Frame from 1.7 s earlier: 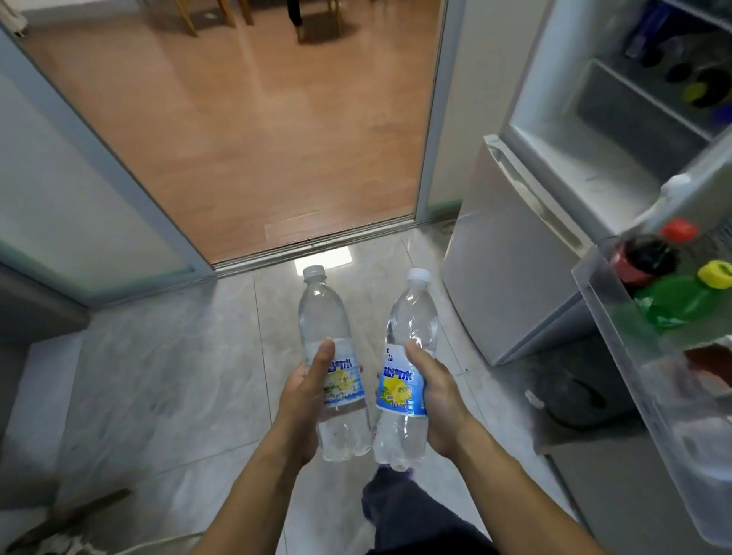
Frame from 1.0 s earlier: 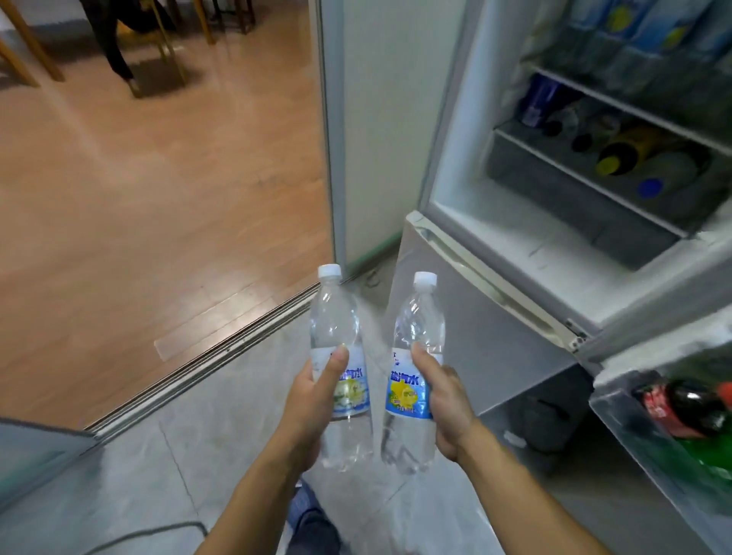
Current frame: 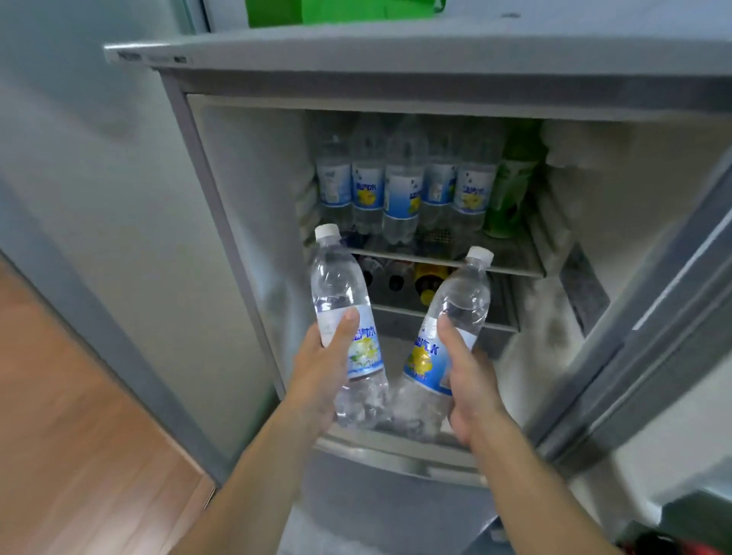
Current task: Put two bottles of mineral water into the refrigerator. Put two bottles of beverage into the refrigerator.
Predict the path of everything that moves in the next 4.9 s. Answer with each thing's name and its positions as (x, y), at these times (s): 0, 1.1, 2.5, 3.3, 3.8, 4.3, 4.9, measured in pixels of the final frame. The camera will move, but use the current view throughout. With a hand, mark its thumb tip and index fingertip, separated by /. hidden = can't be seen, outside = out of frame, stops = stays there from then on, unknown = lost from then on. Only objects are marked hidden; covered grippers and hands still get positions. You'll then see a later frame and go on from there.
clear water bottle with white cap: (349, 330) (356, 186) (359, 188) (359, 188) hidden hidden hidden
clear water bottle with white cap: (444, 343) (439, 188) (437, 188) (437, 188) hidden hidden hidden
left hand: (356, 311)/(359, 319) (376, 198)/(348, 170) (353, 245)/(337, 221) (464, 356)/(458, 329) outside outside outside
right hand: (431, 322)/(426, 325) (415, 189)/(454, 176) (422, 234)/(443, 217) (538, 377)/(557, 367) outside outside unknown

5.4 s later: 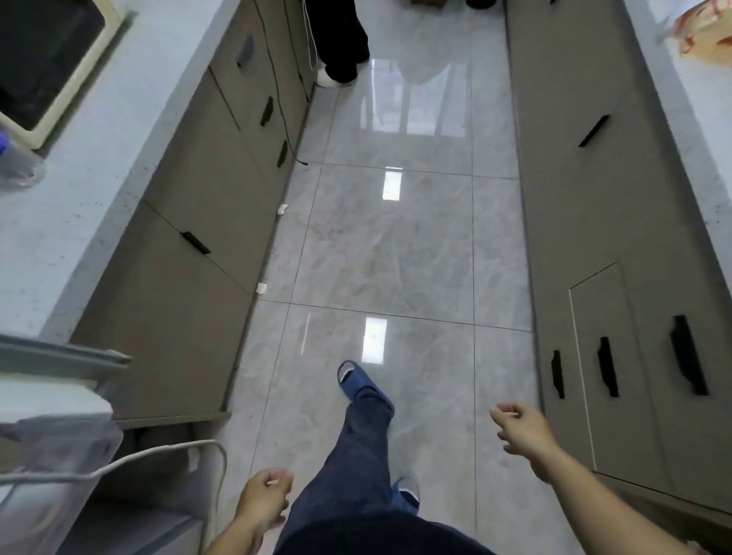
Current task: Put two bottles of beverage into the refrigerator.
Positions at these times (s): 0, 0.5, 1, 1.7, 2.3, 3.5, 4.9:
orange-label bottle with yellow cap: hidden hidden outside outside outside outside (186, 240)
Pepsi bottle with blue cap: (14, 160) (14, 160) (14, 160) (14, 160) (3, 166) (76, 149) (221, 233)
left hand: (287, 478)/(288, 484) (270, 327)/(274, 329) (229, 289)/(237, 291) outside outside outside (125, 233)/(167, 218)
right hand: (491, 410)/(496, 414) (419, 275)/(426, 278) (353, 209)/(360, 205) outside outside outside (134, 155)/(163, 196)

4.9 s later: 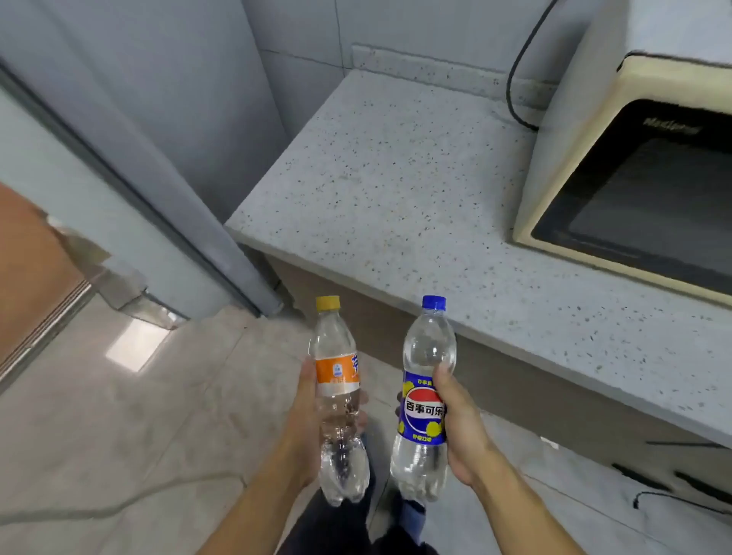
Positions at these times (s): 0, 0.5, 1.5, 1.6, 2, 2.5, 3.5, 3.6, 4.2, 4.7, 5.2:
orange-label bottle with yellow cap: (339, 400) (142, 535) outside outside outside outside outside outside outside outside outside
Pepsi bottle with blue cap: (424, 400) (258, 464) outside outside outside outside outside outside outside outside outside
left hand: (312, 360)/(360, 387) (63, 527)/(163, 501) outside outside outside outside outside outside outside outside outside
right hand: (437, 367)/(407, 379) (218, 446)/(233, 459) outside outside outside outside outside outside outside outside outside

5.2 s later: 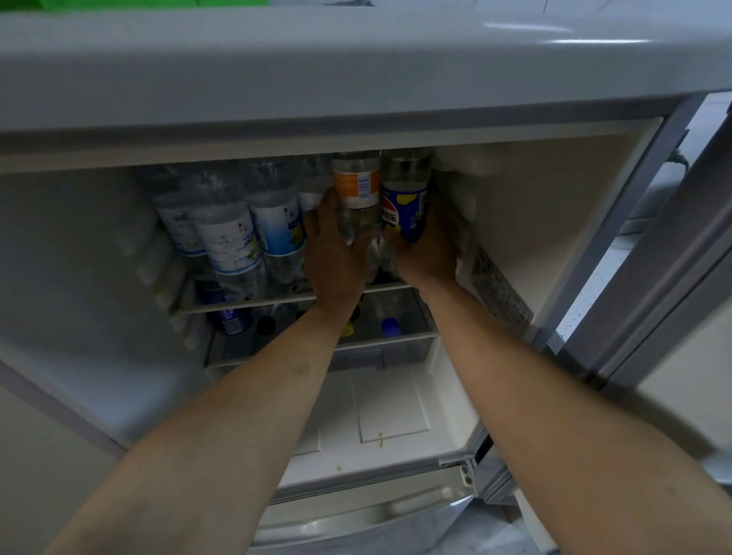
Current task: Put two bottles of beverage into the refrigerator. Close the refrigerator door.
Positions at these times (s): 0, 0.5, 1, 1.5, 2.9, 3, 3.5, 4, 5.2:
refrigerator door: (681, 332) (681, 332) (681, 332) (681, 332) (681, 332) outside outside outside (346, 418)
left hand: (370, 225)/(328, 192) (367, 243)/(328, 192) (340, 257)/(315, 210) (313, 313)/(302, 290) outside outside outside outside outside
right hand: (389, 227)/(414, 202) (383, 230)/(421, 205) (388, 239)/(420, 213) (387, 281)/(406, 259) outside outside outside unknown

